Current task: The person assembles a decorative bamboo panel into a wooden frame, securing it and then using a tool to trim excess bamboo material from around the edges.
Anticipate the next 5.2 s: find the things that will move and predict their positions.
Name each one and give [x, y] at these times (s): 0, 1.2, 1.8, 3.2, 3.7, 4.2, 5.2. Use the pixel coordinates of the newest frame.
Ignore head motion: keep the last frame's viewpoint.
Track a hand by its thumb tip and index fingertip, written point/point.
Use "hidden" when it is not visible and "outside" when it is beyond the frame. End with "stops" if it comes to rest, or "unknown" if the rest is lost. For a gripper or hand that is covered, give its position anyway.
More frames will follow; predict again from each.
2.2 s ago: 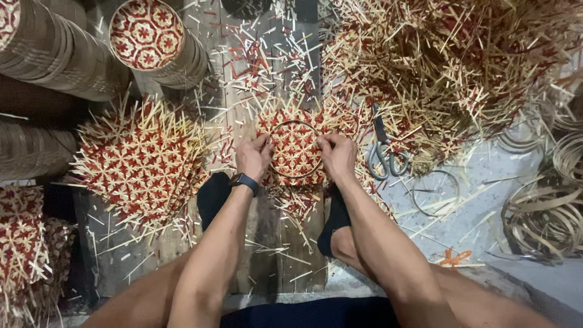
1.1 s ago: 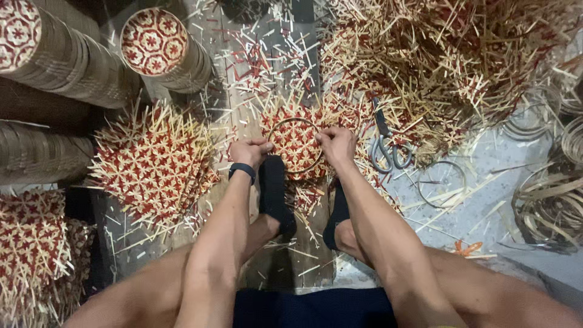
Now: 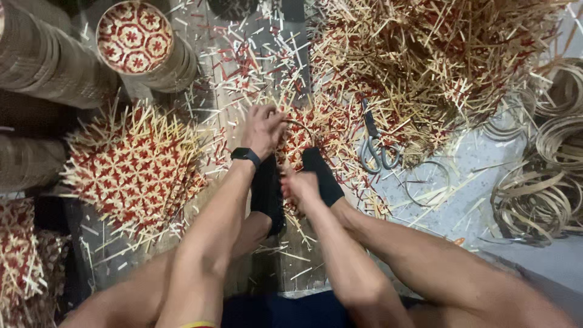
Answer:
red and cream woven bamboo panel: [295, 146] [294, 151] [282, 150] [297, 149] [307, 145] stops
round wooden mold: hidden hidden hidden [292, 147] [303, 146] [303, 144] [305, 148]
large grey-handled scissors: [375, 146] [375, 146] [375, 146] [383, 164] [370, 158] [355, 147] [348, 143]
left hand: [283, 126]/[281, 118] [288, 126]/[284, 125] [263, 138]/[260, 138] [308, 158]/[293, 133] [312, 167]/[301, 132] [315, 161]/[306, 132] [320, 160]/[298, 129]
right hand: [285, 168]/[284, 185] [311, 116]/[315, 120] [268, 123]/[283, 125] [381, 183]/[375, 178] [361, 168]/[374, 159] [358, 152]/[373, 147] [353, 152]/[371, 141]

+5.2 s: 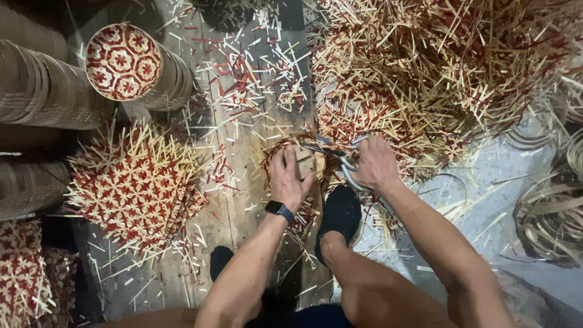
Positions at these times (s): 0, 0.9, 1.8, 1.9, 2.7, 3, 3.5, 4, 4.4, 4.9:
red and cream woven bamboo panel: [294, 161] [295, 162] [294, 163] [295, 164] [295, 168] [293, 168] [293, 160] [291, 159] [287, 164] [304, 175]
round wooden mold: [295, 162] [296, 162] [292, 166] [292, 166] [293, 168] [292, 167] [293, 161] [292, 160] [286, 164] [304, 177]
large grey-handled scissors: [343, 155] [342, 157] [336, 155] [338, 156] [332, 155] [340, 156] [400, 142] [415, 215] [417, 115] [394, 152]
left hand: [311, 174]/[288, 143] [305, 178]/[294, 147] [306, 184]/[303, 154] [302, 183]/[301, 154] [306, 186]/[303, 156] [306, 187]/[305, 156] [309, 171]/[282, 147] [306, 167]/[281, 147] [292, 168]/[275, 152] [301, 148]/[296, 146]
right hand: [347, 164]/[367, 152] [343, 169]/[358, 147] [357, 166]/[362, 151] [359, 164]/[360, 154] [347, 155]/[359, 153] [356, 159]/[366, 156] [392, 151]/[406, 155] [411, 228]/[419, 224] [415, 116]/[428, 124] [328, 171]/[328, 163]

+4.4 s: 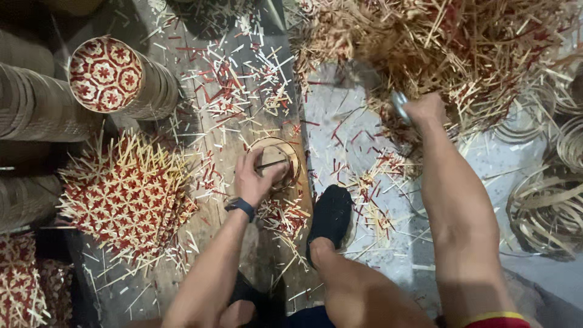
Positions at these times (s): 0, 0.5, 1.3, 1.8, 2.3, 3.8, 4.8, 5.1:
red and cream woven bamboo panel: [273, 162] [293, 172] [292, 174] [291, 171] [288, 171] [247, 155] [96, 57] [94, 59]
round wooden mold: [272, 162] [293, 174] [293, 174] [292, 170] [291, 173] [360, 165] stops
large grey-handled scissors: [401, 106] [379, 143] stops
left hand: [278, 166]/[260, 151] [288, 145]/[284, 144] [272, 174]/[268, 172] [279, 186]/[279, 179] [276, 178]/[271, 164] [279, 166]/[272, 150] [122, 110]/[125, 88] [122, 110]/[113, 80]
right hand: [401, 107]/[414, 114] [315, 167]/[316, 159] [316, 173]/[317, 174] [310, 181]/[315, 185] [299, 188]/[314, 158] [345, 175]/[379, 153] [350, 175]/[378, 152] [348, 169]/[380, 146]

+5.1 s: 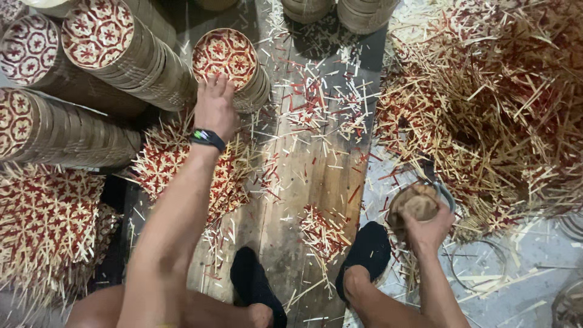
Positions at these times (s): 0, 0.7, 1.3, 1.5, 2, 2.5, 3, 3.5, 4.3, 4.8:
round wooden mold: [417, 206] [330, 183] [330, 183] [330, 183] [330, 183] hidden hidden hidden hidden hidden
red and cream woven bamboo panel: [193, 173] [193, 173] [199, 146] [187, 150] [196, 166] [338, 186] [329, 189] [320, 187] [342, 194] [342, 194]
thin bamboo hoop: [477, 266] [477, 266] [477, 266] [477, 266] [477, 266] [477, 266] [477, 266] [477, 266] [416, 220] [404, 250]
left hand: [226, 103]/[230, 78] [250, 177]/[233, 155] [186, 183]/[190, 172] [181, 179]/[184, 170] [198, 186]/[200, 189] [328, 231]/[334, 218] [303, 188]/[292, 180] [296, 189]/[282, 176] [393, 211]/[402, 215] [349, 176]/[344, 227]
right hand: [399, 209]/[437, 197] [358, 198]/[359, 195] [363, 203]/[360, 204] [362, 202]/[359, 203] [366, 200]/[360, 201] [372, 191]/[371, 193] [361, 191]/[363, 197] [459, 276]/[473, 277] [486, 233]/[490, 220] [367, 233]/[375, 237]

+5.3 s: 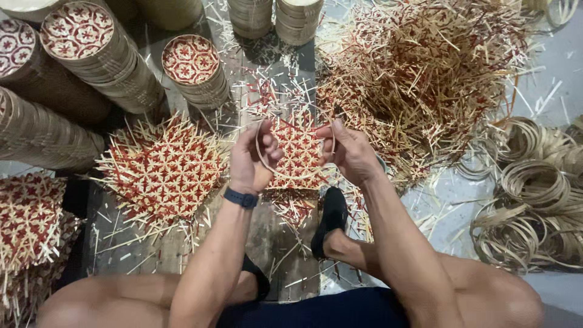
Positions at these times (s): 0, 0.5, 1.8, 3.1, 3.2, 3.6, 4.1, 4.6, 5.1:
red and cream woven bamboo panel: [295, 155] [295, 155] [295, 155] [295, 155] [295, 155] [309, 155] [311, 154] [305, 161] [293, 157]
thin bamboo hoop: [295, 150] [298, 185] [287, 170] [287, 179] [288, 179] [295, 181] [296, 184] [293, 186] [286, 180]
left hand: [251, 124]/[265, 126] [286, 142]/[284, 151] [264, 168]/[261, 162] [266, 169]/[261, 169] [267, 169]/[263, 169] [298, 153]/[299, 150] [298, 153]/[295, 155] [295, 156]/[287, 155] [270, 165]/[268, 166]
right hand: [337, 120]/[320, 135] [312, 146]/[325, 164] [309, 164]/[312, 161] [309, 169]/[311, 167] [310, 167]/[312, 166] [291, 197]/[290, 208] [313, 166]/[318, 169] [305, 151]/[306, 151] [276, 149]/[289, 153]

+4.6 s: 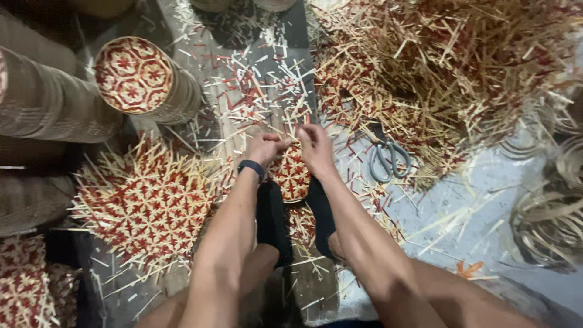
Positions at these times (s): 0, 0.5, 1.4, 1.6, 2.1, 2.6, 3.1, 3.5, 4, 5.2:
round wooden mold: hidden hidden [289, 172] [277, 165] [283, 150] [293, 160] [289, 163] stops
large grey-handled scissors: [387, 155] [387, 155] [380, 152] [375, 146] [381, 186] [352, 163] [341, 154] [343, 153] [344, 155] [343, 158]
red and cream woven bamboo panel: [291, 171] [279, 169] [291, 171] [284, 167] [289, 153] [297, 162] [296, 166] [299, 170] [291, 166] [291, 164]
left hand: [288, 141]/[279, 139] [261, 155]/[259, 154] [278, 197]/[286, 186] [268, 186]/[269, 176] [296, 168]/[286, 141] [309, 177]/[289, 147] [304, 177]/[293, 145] [303, 183]/[300, 151] [308, 173]/[279, 151] [307, 182]/[292, 152]
right hand: [299, 137]/[301, 134] [262, 142]/[279, 142] [373, 174]/[385, 166] [374, 160]/[387, 147] [371, 206]/[376, 200] [347, 174]/[359, 157] [349, 163]/[362, 149] [353, 160]/[367, 148] [343, 167]/[365, 152] [353, 161]/[362, 145]

